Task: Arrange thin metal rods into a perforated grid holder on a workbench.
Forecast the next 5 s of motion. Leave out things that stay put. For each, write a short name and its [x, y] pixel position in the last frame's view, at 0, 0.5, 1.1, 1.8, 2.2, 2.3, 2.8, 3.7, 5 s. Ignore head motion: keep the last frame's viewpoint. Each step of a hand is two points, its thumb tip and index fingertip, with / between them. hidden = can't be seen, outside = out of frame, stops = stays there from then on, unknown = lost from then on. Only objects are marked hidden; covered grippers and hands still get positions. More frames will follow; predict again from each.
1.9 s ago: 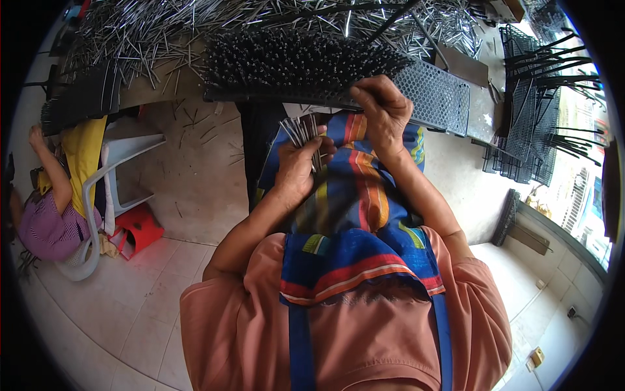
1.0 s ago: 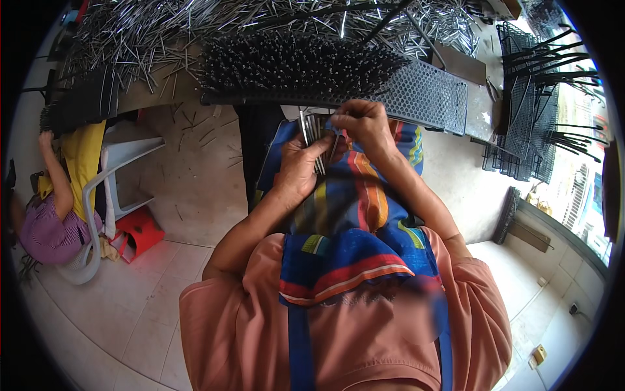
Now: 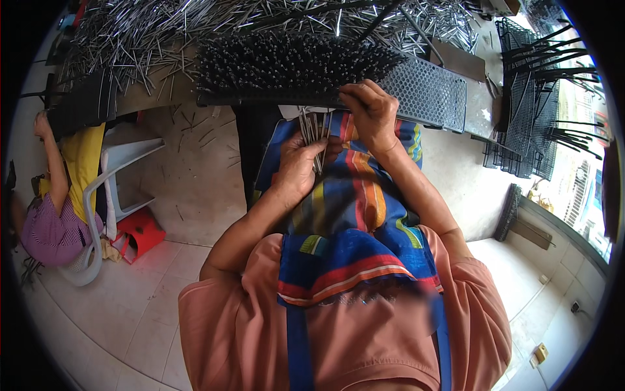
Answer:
small bundle of thin metal rods: [314, 138] [319, 138] [325, 138] [342, 141] [340, 137] [340, 138] [344, 140] [346, 141] [360, 144]
left hand: [325, 139]/[327, 129] [329, 135]/[334, 128] [335, 139]/[340, 131] [351, 140]/[358, 138] [346, 136]/[353, 132] [347, 138]/[354, 132] [350, 138]/[357, 133] [353, 138]/[360, 135] [364, 141]/[375, 144]
right hand: [344, 96]/[346, 90] [374, 100]/[374, 103] [360, 97]/[362, 90] [351, 130]/[353, 127] [398, 93]/[398, 90] [398, 89]/[399, 87] [382, 99]/[383, 94] [368, 124]/[367, 114] [367, 126]/[368, 128]

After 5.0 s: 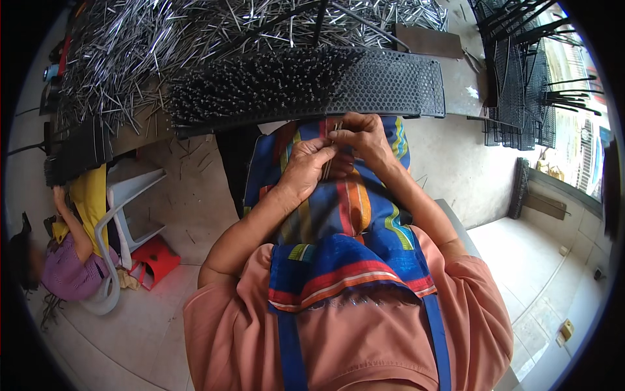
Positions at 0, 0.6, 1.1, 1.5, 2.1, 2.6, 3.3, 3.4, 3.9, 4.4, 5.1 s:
small bundle of thin metal rods: [331, 150] [361, 96] [350, 79] hidden hidden hidden hidden hidden hidden hidden hidden
large bundle of thin metal rods: hidden hidden hidden hidden hidden hidden [201, 20] [199, 20] [184, 5] [188, 3] outside
left hand: [335, 146]/[347, 147] [337, 139]/[342, 136] [329, 141]/[334, 136] [326, 143]/[330, 135] [154, 46]/[149, 33] [186, 13]/outside [199, 14]/[208, 4] [194, 16]/[202, 6] [195, 10]/[186, 2] [192, 9]/[188, 7] outside
right hand: [334, 130]/[337, 132] [380, 89]/[379, 87] [366, 78]/[365, 73] [348, 84]/[350, 74] [359, 104]/[361, 92] [355, 115]/[357, 102] [355, 113]/[354, 104] [356, 115]/[355, 105] [355, 115]/[353, 103] [350, 112]/[348, 102] [381, 12]/[381, 13]

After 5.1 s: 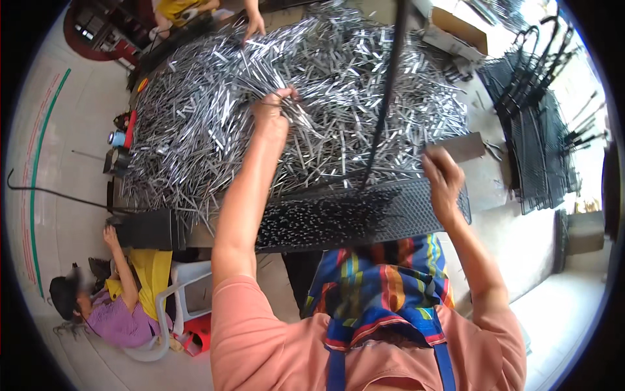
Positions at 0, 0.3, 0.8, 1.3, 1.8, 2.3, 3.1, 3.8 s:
large bundle of thin metal rods: [274, 98] [335, 84] [358, 86] [353, 96] [368, 126] [229, 171] [236, 245] [239, 259]
left hand: [288, 90]/[287, 87] [365, 84]/[357, 78] [395, 92]/[379, 79] [367, 85]/[366, 85] [366, 147]/[375, 135] [244, 173]/[245, 164] [246, 244]/[243, 241] [250, 251]/[240, 242]
right hand: [425, 160]/[425, 160] [384, 85]/[364, 93] [381, 92]/[364, 97] [387, 88]/[366, 93] [383, 85]/[369, 92] [452, 159]/[457, 150] [462, 189]/[461, 196] [396, 220]/[402, 197]

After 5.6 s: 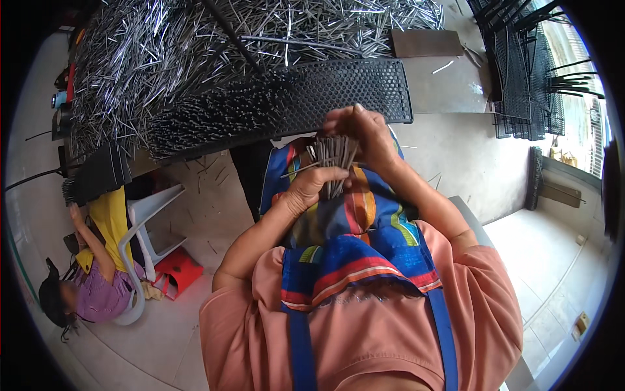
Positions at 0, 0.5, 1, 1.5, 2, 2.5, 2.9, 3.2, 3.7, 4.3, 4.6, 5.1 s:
large bundle of thin metal rods: [332, 164] [328, 159] [327, 141] [321, 127] [319, 127] [311, 126] [322, 129] stops
left hand: [345, 176]/[350, 158] [333, 164]/[339, 152] [341, 155]/[344, 138] [337, 134]/[331, 121] [336, 132]/[328, 118] [330, 127]/[322, 112] [340, 130]/[335, 120] [340, 127]/[334, 118] [344, 134]/[340, 121] [342, 132]/[336, 119] [342, 131]/[336, 118] [345, 130]/[340, 114]
right hand: [349, 113]/[329, 123] [320, 162]/[316, 155] [355, 75]/[356, 60] [323, 57]/[322, 50] [316, 68]/[311, 60] [334, 90]/[340, 95] [336, 59]/[334, 57] [343, 67]/[338, 64] [333, 68]/[332, 64] [318, 62]/[318, 56] [324, 63]/[324, 56] [335, 102]/[343, 103]

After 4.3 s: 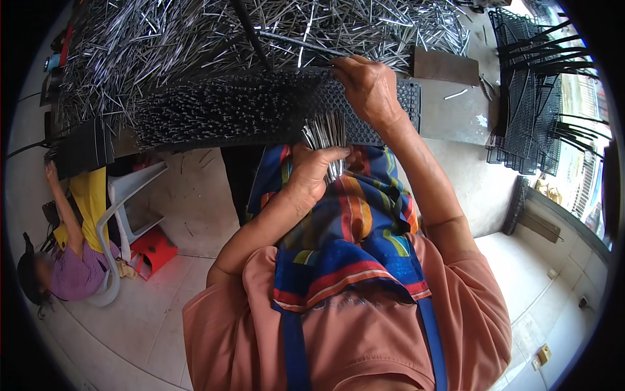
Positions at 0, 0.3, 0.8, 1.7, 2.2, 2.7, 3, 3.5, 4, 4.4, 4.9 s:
large bundle of thin metal rods: [328, 143] [328, 142] [332, 141] [332, 140] [336, 141] [337, 139] [333, 138] [332, 137] [340, 136] [337, 133] [334, 132]
right hand: [338, 71]/[338, 63] [344, 73]/[345, 65] [346, 116]/[354, 119] [365, 76]/[364, 71] [355, 83]/[354, 77] [357, 76]/[356, 70] [352, 73]/[354, 67] [357, 76]/[358, 71] [357, 114]/[359, 117] [379, 78]/[382, 75] [381, 78]/[385, 76]

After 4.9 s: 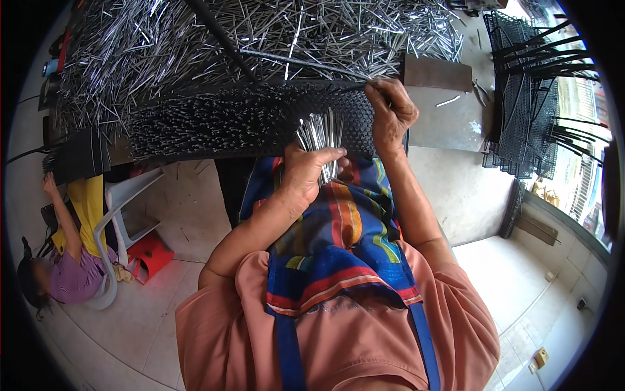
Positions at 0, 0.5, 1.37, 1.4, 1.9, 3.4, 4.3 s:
large bundle of thin metal rods: [321, 144] [321, 143] [323, 146] [324, 147] [321, 148] [334, 150] [332, 146]
right hand: [368, 89]/[372, 87] [351, 94]/[353, 87] [369, 108]/[369, 113] [377, 100]/[377, 105] [361, 132]/[363, 138] [369, 89]/[369, 77] [369, 94]/[373, 81]

